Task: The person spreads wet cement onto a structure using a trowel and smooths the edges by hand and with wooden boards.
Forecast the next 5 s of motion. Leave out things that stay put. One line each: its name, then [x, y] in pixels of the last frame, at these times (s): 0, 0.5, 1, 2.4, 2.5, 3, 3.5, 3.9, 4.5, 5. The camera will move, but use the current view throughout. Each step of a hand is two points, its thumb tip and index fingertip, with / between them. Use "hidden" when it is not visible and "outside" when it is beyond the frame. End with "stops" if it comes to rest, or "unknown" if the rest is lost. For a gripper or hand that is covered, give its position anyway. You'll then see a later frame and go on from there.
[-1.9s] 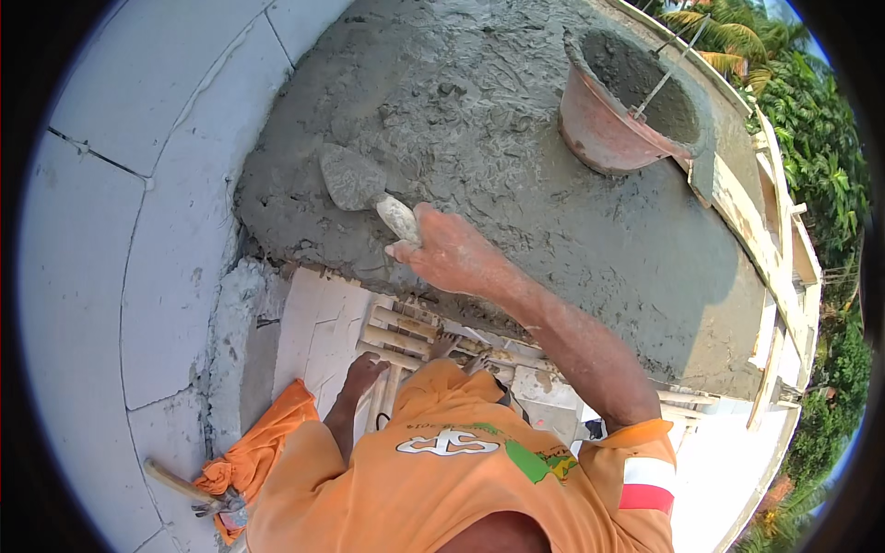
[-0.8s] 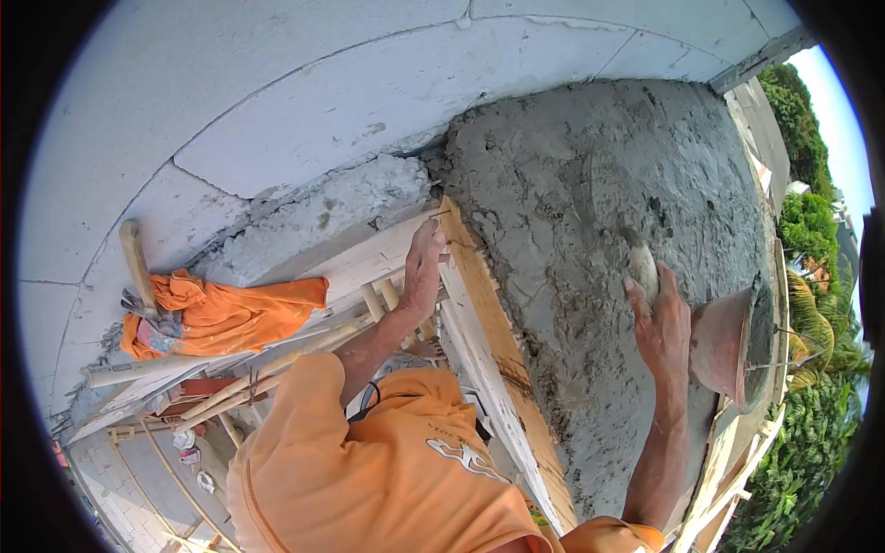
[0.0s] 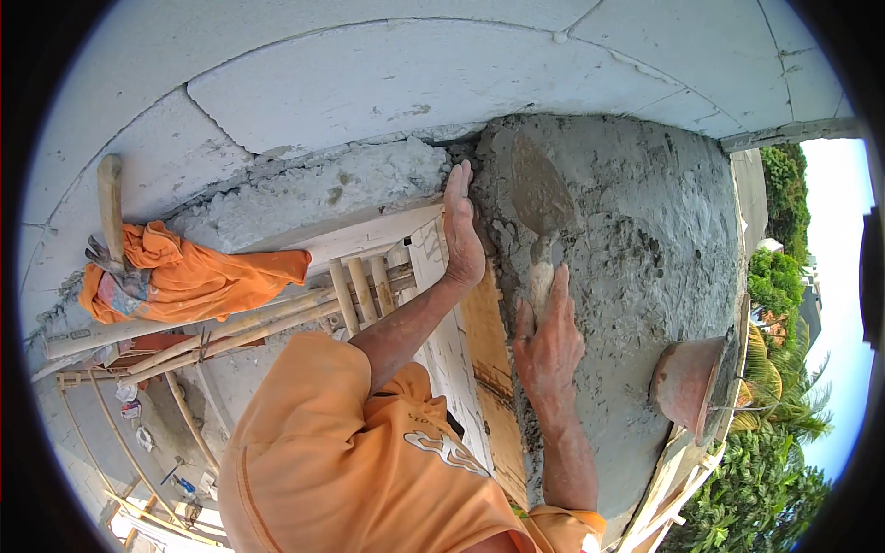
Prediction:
cement trowel with pale handle: [543, 228] [515, 217] [506, 231] [560, 274] [549, 289] [540, 269] [563, 396] [579, 380] [620, 289] [636, 276]
left hand: [457, 196]/[454, 162] [455, 193]/[455, 161] [466, 194]/[465, 159] [492, 246]/[476, 204] [484, 248]/[469, 204] [490, 243]/[469, 203] [485, 237]/[462, 200] [466, 244]/[451, 196] [475, 233]/[446, 195] [484, 234]/[460, 197]
right hand: [523, 299]/[562, 264] [508, 298]/[536, 246] [502, 312]/[534, 262] [544, 354]/[583, 312] [545, 354]/[578, 313] [546, 312]/[564, 280] [565, 447]/[583, 421] [572, 411]/[564, 401] [622, 334]/[635, 321] [639, 325]/[656, 315]

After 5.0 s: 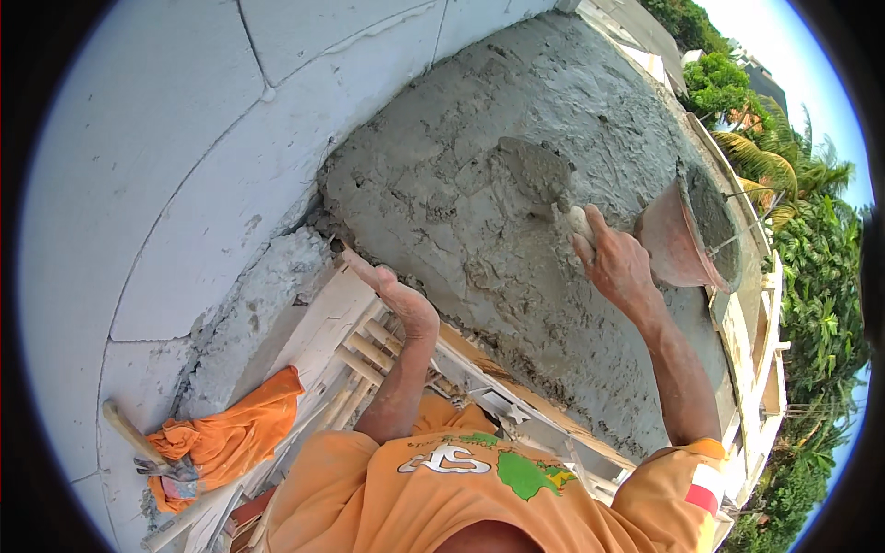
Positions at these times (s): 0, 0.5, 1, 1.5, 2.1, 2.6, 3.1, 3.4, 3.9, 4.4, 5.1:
cement trowel with pale handle: [553, 191] [613, 183] [631, 196] [579, 231] [597, 221] [642, 189] [610, 216] [603, 211] [580, 146] [636, 162] [641, 187]
right hand: [588, 232]/[601, 209] [610, 223]/[623, 208] [628, 226]/[638, 225] [607, 271]/[620, 253] [605, 273]/[625, 238] [631, 264]/[653, 230] [621, 269]/[638, 234] [618, 270]/[631, 231] [588, 208]/[610, 185] [629, 203]/[644, 201] [626, 233]/[648, 223]

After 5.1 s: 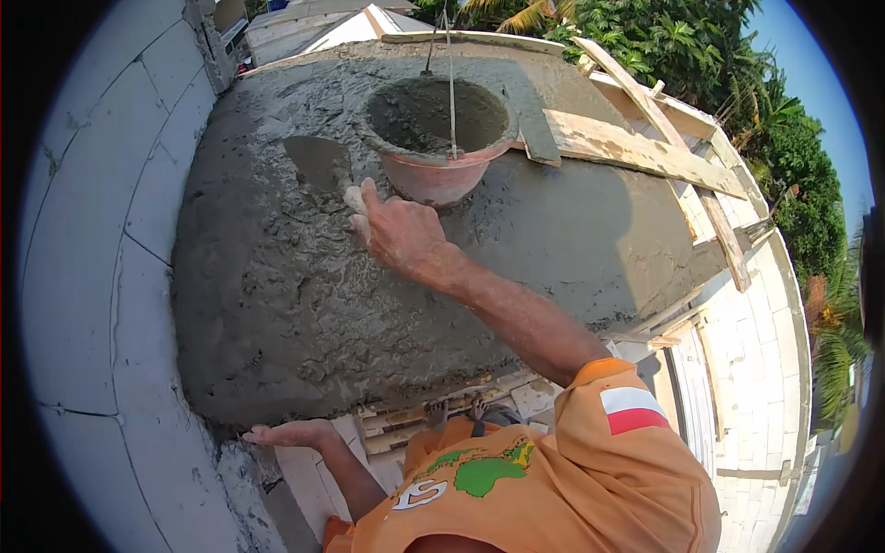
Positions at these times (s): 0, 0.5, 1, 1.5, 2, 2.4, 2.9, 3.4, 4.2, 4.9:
cement trowel with pale handle: [336, 177] [376, 265] [423, 266] [586, 258] [653, 323] [638, 291] [639, 276] [640, 269] [578, 135] [531, 120]
reddish plastic bucket: [436, 138] [436, 138] [436, 138] [436, 138] [436, 138] [436, 138] [436, 138] [424, 135] [492, 130] [484, 153]
right hand: [363, 221]/[377, 187] [427, 290]/[430, 253] [459, 298]/[468, 266] [592, 311]/[603, 289] [638, 351]/[651, 347] [622, 333]/[642, 320] [625, 318]/[641, 303] [633, 309]/[646, 294] [617, 176]/[612, 127] [603, 159]/[580, 125]

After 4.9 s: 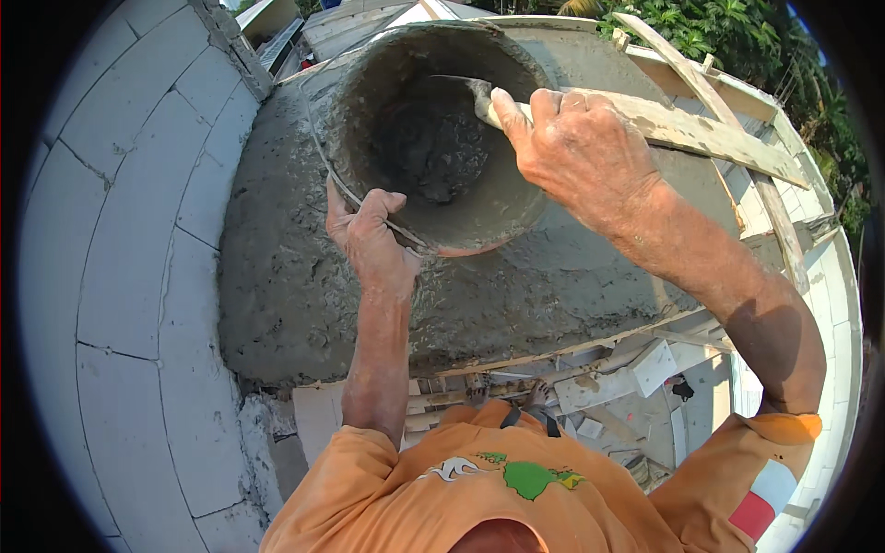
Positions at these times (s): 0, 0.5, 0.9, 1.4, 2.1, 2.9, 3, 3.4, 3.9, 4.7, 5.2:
cement trowel with pale handle: [480, 97] [431, 136] [396, 85] stops
reddish plastic bucket: [440, 138] [425, 113] [355, 144] [300, 165] [315, 152] [299, 121] [300, 122] [349, 134] stops
long wooden board: hidden hidden [694, 332] [694, 332] [694, 332] [694, 332] [694, 332] [694, 332] [694, 332] [694, 332] [673, 332]
left hand: [389, 191]/[359, 148] [371, 153]/[359, 130] [301, 177]/[301, 167] [265, 192]/[265, 182] [265, 168]/[268, 164] [280, 147]/[272, 128] [280, 147]/[272, 127] [322, 119]/[321, 80] [760, 241]/[760, 196] [759, 267]/[750, 209] unknown
right hand: [557, 126]/[517, 91] [537, 142]/[535, 126] [703, 300]/[725, 286] [673, 383]/[681, 380] [681, 393]/[689, 392] [607, 455]/[611, 457] [607, 452]/[611, 455] [626, 425]/[629, 429] [650, 376]/[650, 381] [643, 336]/[635, 346] [646, 323]/[633, 331]

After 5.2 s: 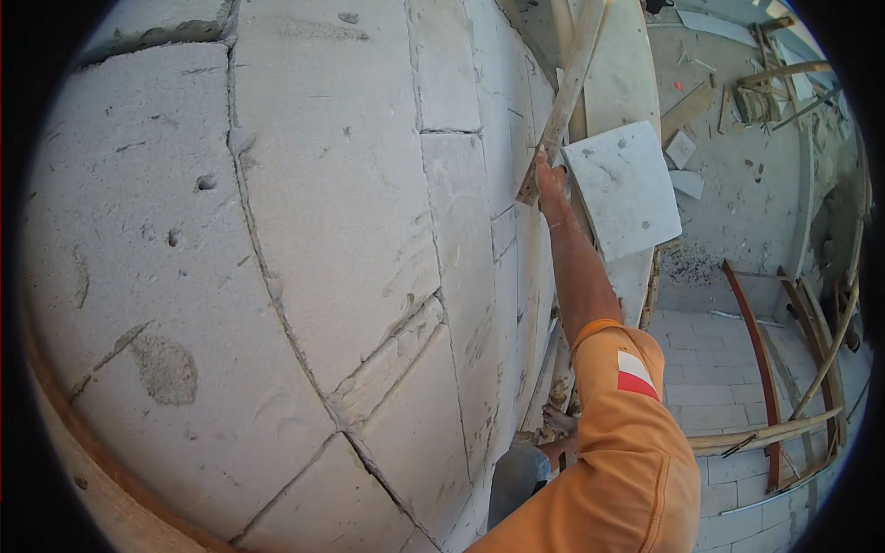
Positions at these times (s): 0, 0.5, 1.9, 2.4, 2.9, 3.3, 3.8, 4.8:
long wooden board: [570, 86] [588, 47] hidden [182, 539] outside outside outside [423, 539]
thin wooden strip: hidden [603, 26] hidden hidden hidden outside outside outside

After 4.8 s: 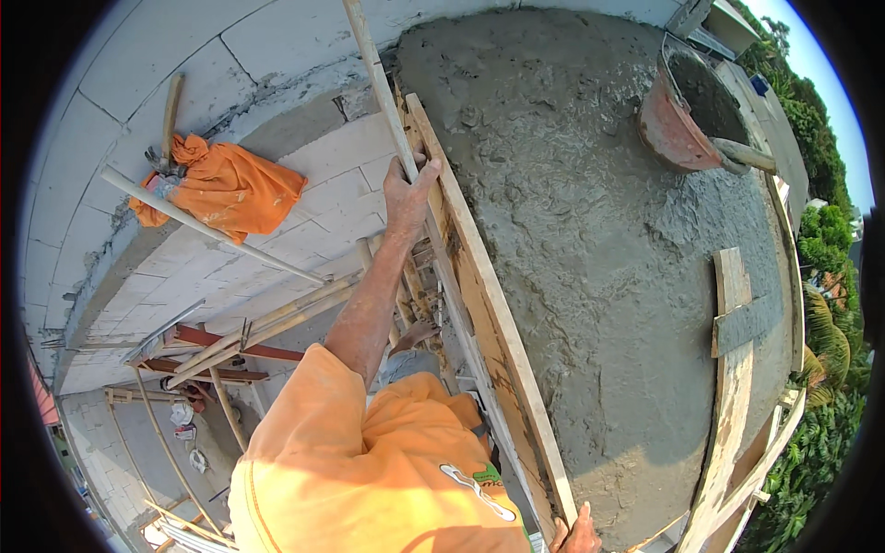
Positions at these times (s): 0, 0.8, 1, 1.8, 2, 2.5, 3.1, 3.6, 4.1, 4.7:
long wooden board: [495, 297] [493, 287] [487, 269] [471, 260] [470, 260] [468, 249] [458, 284] [460, 280] [459, 255] [453, 252]
thin wooden strip: [411, 173] [409, 170] [402, 154] [394, 135] [393, 136] [392, 124] [391, 134] [388, 123] [398, 127] [382, 122]
left hand: [432, 158]/[419, 155] [434, 155]/[421, 151] [428, 139]/[415, 138] [418, 123]/[408, 125] [413, 117]/[404, 118] [411, 107]/[402, 109] [419, 124]/[408, 118] [413, 109]/[400, 103] [420, 115]/[405, 108] [410, 110]/[398, 108]
right hand: [561, 511]/[589, 497] [556, 497]/[584, 482] [557, 488]/[584, 474] [551, 480]/[578, 461] [549, 472]/[579, 454] [546, 459]/[577, 440] [558, 495]/[577, 484] [556, 483]/[573, 467] [548, 470]/[567, 457] [546, 464]/[571, 451]

